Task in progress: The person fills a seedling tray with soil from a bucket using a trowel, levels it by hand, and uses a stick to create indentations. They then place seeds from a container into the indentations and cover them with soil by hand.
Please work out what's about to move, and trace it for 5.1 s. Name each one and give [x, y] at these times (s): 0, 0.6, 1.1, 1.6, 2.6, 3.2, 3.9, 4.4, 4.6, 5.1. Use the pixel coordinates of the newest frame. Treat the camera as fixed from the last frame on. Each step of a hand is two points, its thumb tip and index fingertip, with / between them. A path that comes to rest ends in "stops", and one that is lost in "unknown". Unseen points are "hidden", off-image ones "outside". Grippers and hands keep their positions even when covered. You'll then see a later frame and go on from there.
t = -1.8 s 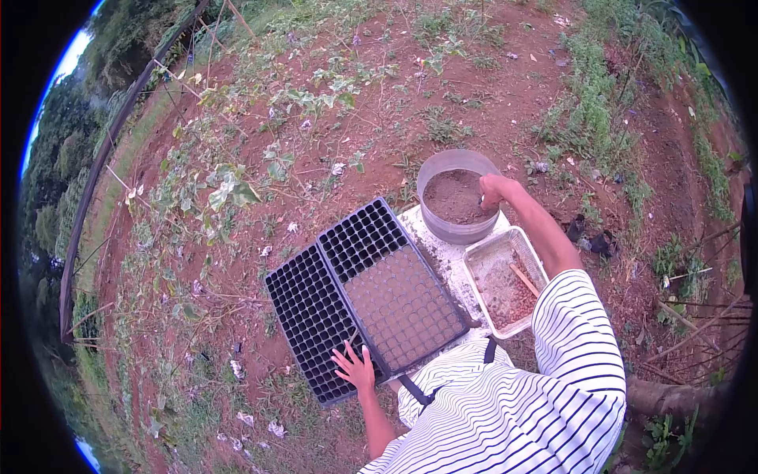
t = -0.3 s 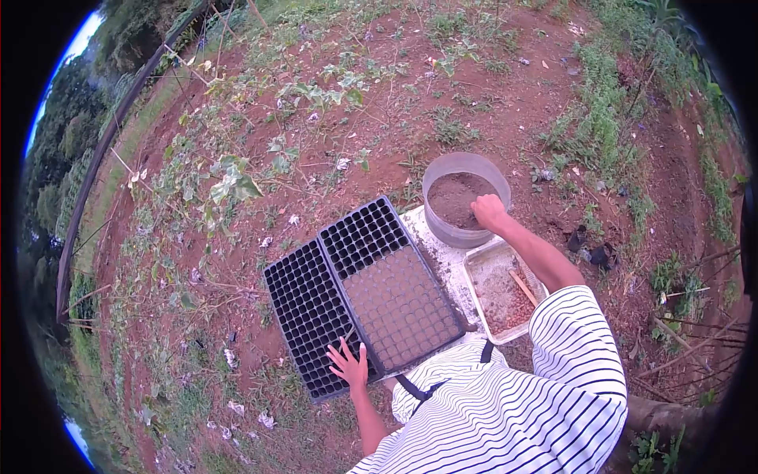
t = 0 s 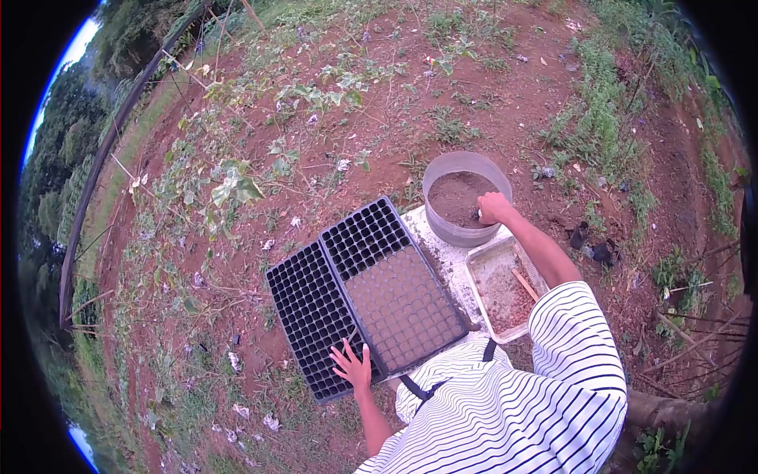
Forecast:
metal trowel with wooden handle: [476, 214] [469, 218] [471, 215] [473, 206] [481, 202] [481, 179] [471, 194] [477, 215] [472, 212] [477, 190]
right hand: [486, 215]/[485, 209] [476, 226]/[478, 216] [479, 223]/[477, 212] [485, 215]/[483, 205] [489, 206]/[501, 198] [497, 191]/[504, 178] [480, 200]/[483, 198] [476, 220]/[485, 218] [476, 216]/[486, 216] [493, 193]/[499, 185]

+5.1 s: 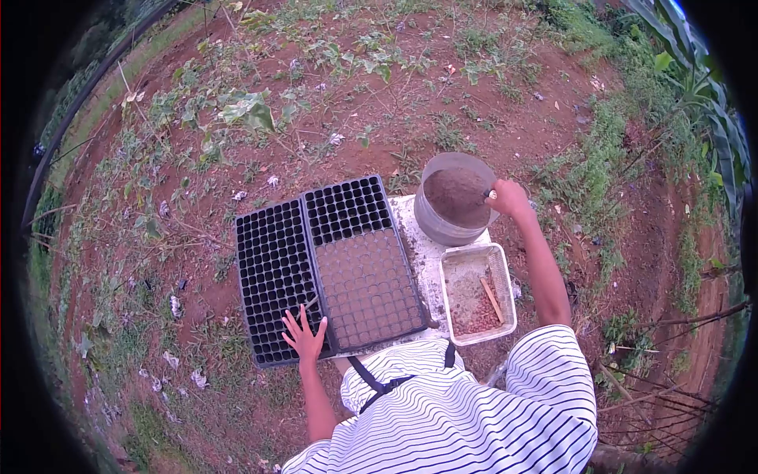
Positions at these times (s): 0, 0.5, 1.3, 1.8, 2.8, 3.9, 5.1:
metal trowel with wooden handle: [474, 193] [470, 183] [465, 216] [465, 205] [478, 187] [470, 200] [355, 273]
right hand: [488, 200]/[495, 194] [479, 195]/[481, 195] [462, 219]/[471, 223] [475, 207]/[482, 210] [491, 195]/[497, 200] [485, 204]/[494, 208] [370, 277]/[376, 268]

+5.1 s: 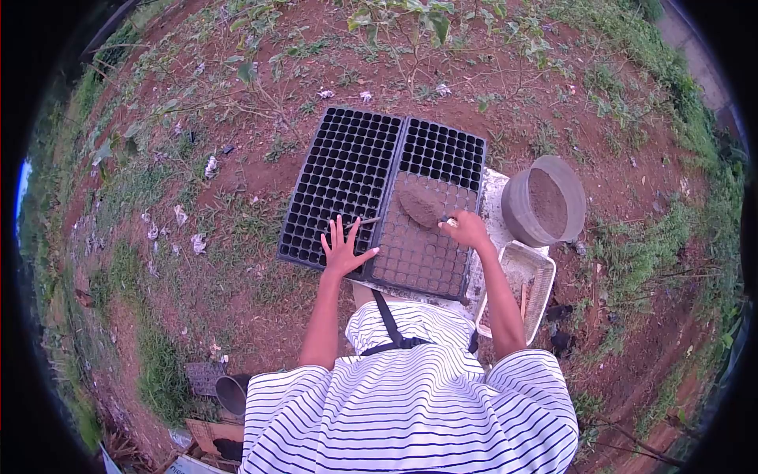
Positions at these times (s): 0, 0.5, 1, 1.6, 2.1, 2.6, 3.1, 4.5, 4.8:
metal trowel with wooden handle: [429, 214] [427, 210] [427, 209] [426, 204] [428, 205] [439, 212] [450, 217] [421, 237] [421, 237]
right hand: [441, 226]/[449, 220] [441, 220]/[446, 216] [440, 216]/[446, 216] [442, 209]/[448, 209] [443, 213]/[448, 214] [457, 220]/[464, 224] [470, 223]/[470, 228] [448, 201]/[448, 190] [444, 212]/[436, 199]

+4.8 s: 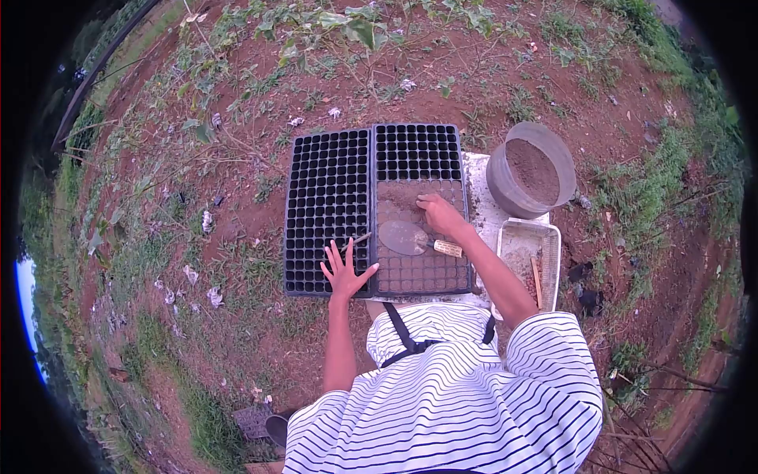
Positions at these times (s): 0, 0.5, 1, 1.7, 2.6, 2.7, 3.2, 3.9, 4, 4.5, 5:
metal trowel with wooden handle: [416, 241] [416, 241] [416, 241] [416, 241] [386, 220] [385, 219] [416, 252] [428, 220] [429, 214] [432, 244] [421, 227]
right hand: [431, 210]/[420, 199] [428, 198]/[425, 191] [423, 204]/[424, 195] [443, 177]/[442, 179] [401, 226]/[412, 226] [401, 224]/[411, 227] [438, 259]/[445, 251] [452, 221]/[460, 223] [453, 217]/[460, 226] [457, 243]/[462, 248] [442, 233]/[450, 226]

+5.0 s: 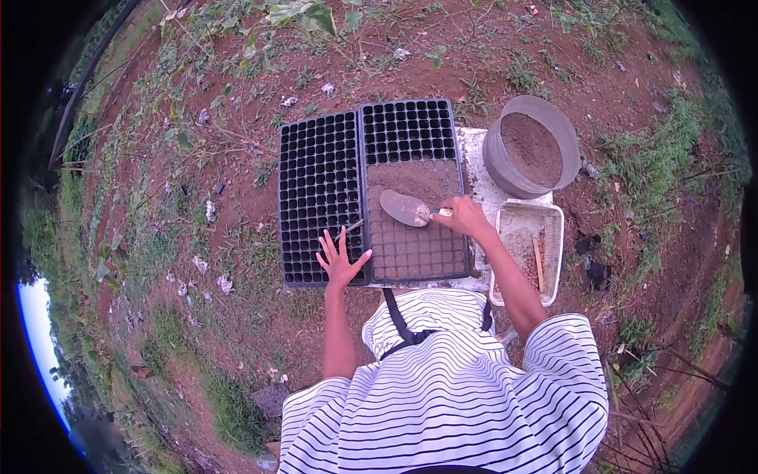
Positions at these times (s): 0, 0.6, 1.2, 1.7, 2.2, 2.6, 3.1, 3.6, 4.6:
metal trowel with wooden handle: [415, 211] [559, 140] [523, 151] [538, 151] [540, 158] [539, 146] [527, 148] [540, 158] [409, 141]
right hand: [435, 219]/[444, 210] [554, 165]/[567, 160] [529, 159]/[534, 167] [552, 159]/[555, 167] [549, 170]/[557, 170] [540, 160]/[546, 150] [539, 158]/[545, 163] [553, 166]/[556, 173] [417, 152]/[427, 158]

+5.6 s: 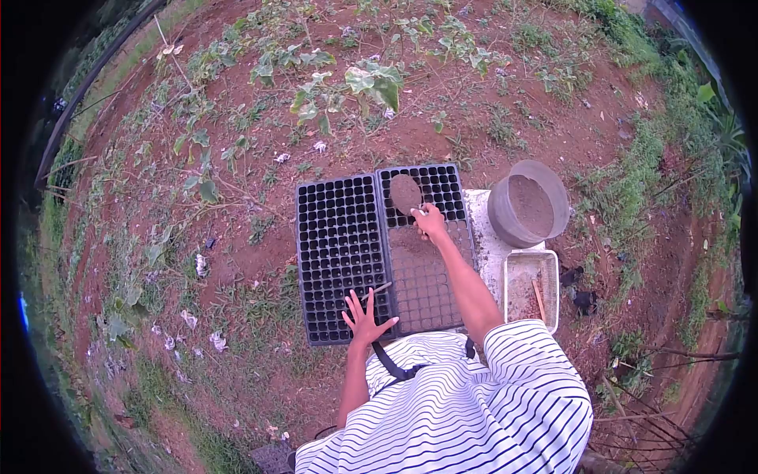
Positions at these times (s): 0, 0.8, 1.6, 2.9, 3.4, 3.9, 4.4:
metal trowel with wooden handle: [410, 200] [436, 197] [444, 192] [440, 209] [428, 207] [417, 203] [410, 201]
right hand: [412, 210]/[419, 214] [439, 206]/[443, 212] [446, 199]/[449, 205] [441, 219]/[446, 225] [429, 217]/[435, 222] [419, 212]/[425, 218] [412, 212]/[419, 218]

